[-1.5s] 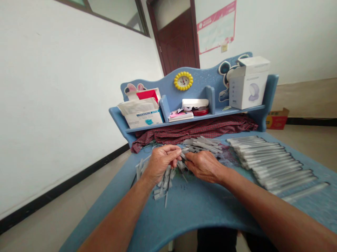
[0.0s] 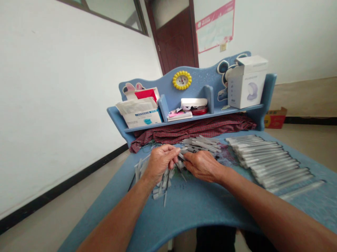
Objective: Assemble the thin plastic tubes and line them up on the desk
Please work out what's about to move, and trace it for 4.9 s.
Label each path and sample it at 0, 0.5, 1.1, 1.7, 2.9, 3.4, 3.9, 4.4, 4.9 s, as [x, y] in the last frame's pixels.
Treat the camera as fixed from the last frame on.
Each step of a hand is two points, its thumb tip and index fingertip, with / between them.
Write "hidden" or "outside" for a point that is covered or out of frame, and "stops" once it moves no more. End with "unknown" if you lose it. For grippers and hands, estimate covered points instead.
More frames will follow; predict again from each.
translucent plastic pen tube: hidden hidden hidden hidden hidden hidden hidden [191, 154] [193, 148]
left hand: [181, 149]/[179, 152] [181, 150]/[179, 155] [180, 151]/[180, 153] [180, 150]/[179, 154] [178, 150]/[179, 152] [178, 161]/[180, 163] [176, 166]/[184, 167] [181, 167]/[182, 166] [189, 169]/[186, 168]
right hand: [186, 162]/[188, 163] [185, 162]/[188, 163] [186, 162]/[188, 164] [185, 162]/[188, 164] [186, 163]/[189, 167] [188, 159]/[191, 164] [188, 159]/[192, 164] [188, 152]/[191, 158] [190, 143]/[191, 146]

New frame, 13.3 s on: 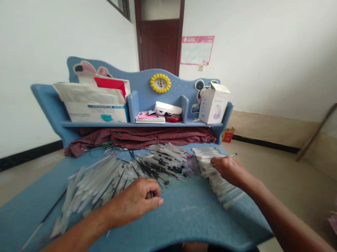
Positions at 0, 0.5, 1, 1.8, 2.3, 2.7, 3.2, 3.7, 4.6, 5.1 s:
left hand: [162, 201]/[158, 205] [154, 187]/[152, 192] [145, 179]/[144, 183] [149, 180]/[151, 180] [145, 176]/[147, 175] [145, 177]/[148, 175] [139, 172]/[139, 173] [140, 175]/[141, 178] [144, 169]/[145, 169] [149, 178]/[150, 179]
right hand: [217, 164]/[216, 168] [213, 167]/[210, 169] [167, 173]/[169, 171] [158, 175]/[159, 180] [170, 177]/[170, 178] unknown

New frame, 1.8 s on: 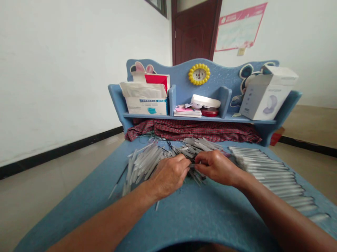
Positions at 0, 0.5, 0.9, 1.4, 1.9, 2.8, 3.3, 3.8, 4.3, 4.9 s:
left hand: [188, 168]/[190, 168] [185, 163]/[186, 163] [185, 164]/[187, 163] [179, 158]/[179, 159] [180, 161]/[180, 164] [185, 157]/[185, 157] [190, 166]/[190, 167] [190, 170]/[191, 171] [190, 172]/[192, 173] [191, 172]/[192, 173]
right hand: [197, 165]/[198, 170] [206, 169]/[205, 170] unknown

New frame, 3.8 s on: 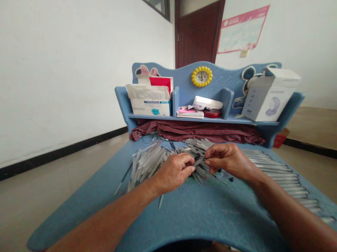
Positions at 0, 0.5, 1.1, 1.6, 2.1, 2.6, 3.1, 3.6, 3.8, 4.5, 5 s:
left hand: [192, 169]/[193, 170] [193, 171]/[194, 172] [193, 171]/[194, 172] [195, 175]/[196, 177] [194, 176]/[196, 177] [194, 176]/[195, 178] [194, 176]/[195, 178] [194, 176]/[195, 177] [195, 175]/[195, 177] [193, 172]/[193, 171] [199, 166]/[195, 164]
right hand: [204, 163]/[205, 162] [205, 165]/[206, 165] [206, 166]/[205, 166] [206, 170]/[204, 171] [205, 169]/[205, 173] [203, 168]/[205, 169] [202, 168]/[210, 173] [202, 169]/[210, 173] [202, 166]/[213, 175] [198, 162]/[210, 174] [191, 177]/[196, 178]

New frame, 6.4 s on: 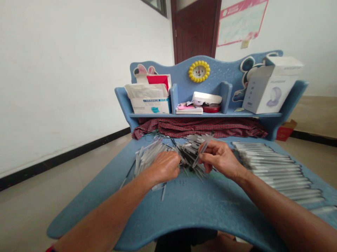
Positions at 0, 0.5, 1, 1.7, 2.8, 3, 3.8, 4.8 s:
translucent plastic pen tube: [201, 152] [205, 147] [202, 158] [203, 162] [196, 154] [197, 150] [291, 173] hidden
left hand: [175, 168]/[176, 169] [189, 163]/[188, 163] [195, 178]/[195, 176] [197, 180]/[200, 179] [195, 174]/[195, 174] [194, 175]/[194, 175] [201, 181]/[197, 183] [178, 153]/[179, 156]
right hand: [199, 158]/[200, 156] [202, 153]/[202, 148] [202, 166]/[200, 166] [203, 172]/[199, 173] [195, 165]/[203, 170] [197, 163]/[195, 160] [291, 176]/[283, 176] [219, 183]/[216, 182]

